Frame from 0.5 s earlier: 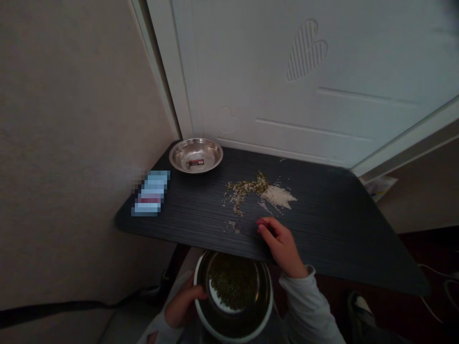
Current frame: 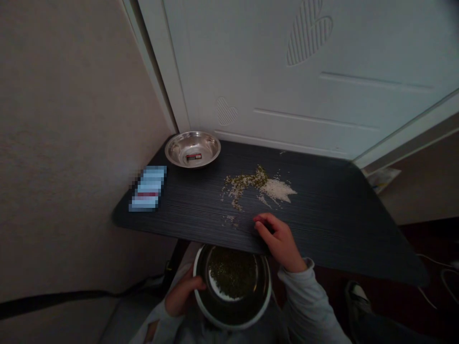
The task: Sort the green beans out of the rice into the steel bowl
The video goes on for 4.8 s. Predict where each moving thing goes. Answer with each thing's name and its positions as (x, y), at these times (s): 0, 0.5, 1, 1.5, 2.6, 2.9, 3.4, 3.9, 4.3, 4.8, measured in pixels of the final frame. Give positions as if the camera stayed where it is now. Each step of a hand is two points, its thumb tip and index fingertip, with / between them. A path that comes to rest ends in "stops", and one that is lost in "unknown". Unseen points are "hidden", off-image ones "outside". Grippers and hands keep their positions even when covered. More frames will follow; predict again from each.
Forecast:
steel bowl of green beans: (232, 284) (229, 279) (228, 279) (226, 279) (221, 283) (224, 283) (226, 283) (231, 283) stops
clear plastic scraper: (246, 224) (249, 230) (248, 229) (240, 234) (220, 223) (243, 221) (254, 221) (266, 210) (270, 203) (257, 217)
left hand: (205, 288)/(216, 256) (202, 285)/(212, 258) (201, 285)/(211, 258) (200, 283)/(210, 257) (200, 285)/(212, 258) (200, 284)/(211, 259) (203, 286)/(212, 259) (207, 285)/(217, 260) (209, 284)/(217, 268) (206, 285)/(215, 264)
right hand: (256, 223)/(252, 222) (259, 231)/(256, 230) (258, 231)/(255, 230) (252, 237)/(248, 236) (226, 231)/(228, 234) (246, 228)/(249, 234) (259, 229)/(263, 236) (273, 216)/(276, 221) (280, 211)/(277, 211) (269, 221)/(266, 222)

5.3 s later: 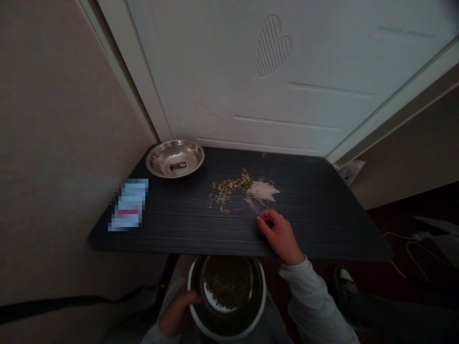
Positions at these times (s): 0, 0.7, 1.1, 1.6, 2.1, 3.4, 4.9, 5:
steel bowl of green beans: (227, 293) (227, 293) (227, 293) (222, 290) (223, 289) (222, 289) (219, 287) (218, 288)
clear plastic scraper: (256, 208) (245, 216) (259, 199) (243, 209) (237, 212) (239, 224) (233, 219) (232, 218)
left hand: (202, 298)/(211, 270) (201, 299)/(209, 273) (202, 296)/(211, 274) (197, 299)/(205, 273) (197, 295)/(206, 267) (196, 299)/(205, 272) (192, 299)/(200, 269) (192, 299)/(201, 272)
right hand: (258, 218)/(258, 221) (253, 219)/(253, 221) (266, 204)/(266, 206) (252, 210)/(251, 212) (246, 213)/(245, 215) (250, 225)/(250, 228) (242, 220)/(241, 221) (242, 219)/(241, 220)

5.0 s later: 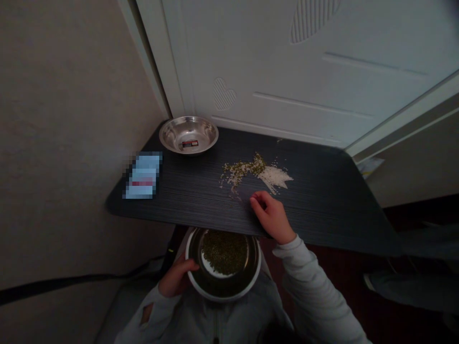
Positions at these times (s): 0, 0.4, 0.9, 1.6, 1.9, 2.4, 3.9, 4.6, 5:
clear plastic scraper: (242, 199) (237, 195) (229, 206) (225, 220) (220, 233) (265, 190) (237, 221) (234, 217) (236, 205)
right hand: (252, 200)/(250, 202) (246, 198)/(244, 198) (238, 208)/(238, 210) (233, 223)/(232, 225) (228, 237)/(226, 235) (273, 198)/(270, 199) (245, 225)/(245, 226) (244, 221)/(244, 222) (243, 209)/(245, 212)

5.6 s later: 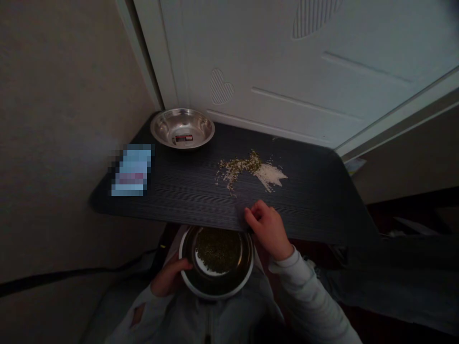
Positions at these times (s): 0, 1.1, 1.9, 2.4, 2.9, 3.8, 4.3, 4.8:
steel bowl of green beans: (217, 258) (217, 260) (219, 260) (225, 267) (226, 264) (223, 257) stops
clear plastic scraper: (242, 206) (257, 190) (267, 180) (240, 176) (234, 189) (244, 204) (242, 203) (245, 199)
left hand: (193, 266)/(202, 248) (193, 266)/(201, 244) (194, 267)/(202, 243) (198, 274)/(207, 244) (201, 270)/(209, 242) (200, 265)/(206, 240) stops
right hand: (246, 210)/(251, 218) (263, 195)/(269, 202) (270, 189)/(272, 194) (247, 178)/(245, 181) (243, 190)/(242, 194) (253, 204)/(253, 208) (251, 201)/(251, 206) (254, 197)/(253, 203)

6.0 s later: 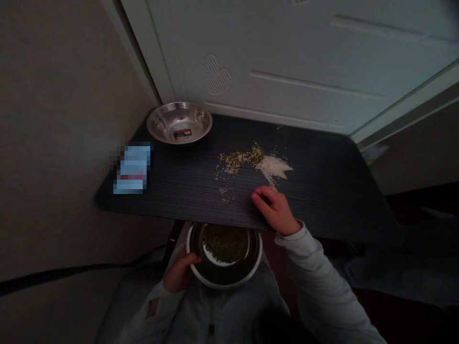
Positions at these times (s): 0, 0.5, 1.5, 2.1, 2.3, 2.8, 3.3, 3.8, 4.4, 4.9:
clear plastic scraper: (243, 199) (242, 200) (244, 201) (242, 202) (240, 203) (243, 200) (241, 200) (237, 205) (232, 212) (232, 210)
right hand: (253, 197)/(253, 203) (252, 198)/(252, 204) (253, 200)/(255, 207) (252, 201)/(252, 206) (251, 201)/(252, 206) (253, 198)/(253, 205) (250, 199)/(250, 204) (246, 204)/(247, 209) (240, 213)/(245, 215) (240, 213)/(245, 216)

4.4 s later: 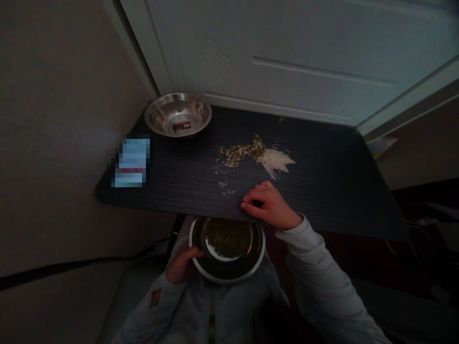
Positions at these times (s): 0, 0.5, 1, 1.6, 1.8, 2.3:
clear plastic scraper: (232, 205) (232, 204) (238, 199) (245, 201) (247, 200) (255, 193)
right hand: (240, 206)/(245, 209) (240, 207)/(245, 210) (248, 199)/(254, 209) (255, 200)/(260, 211) (257, 200)/(260, 212) (264, 191)/(267, 202)

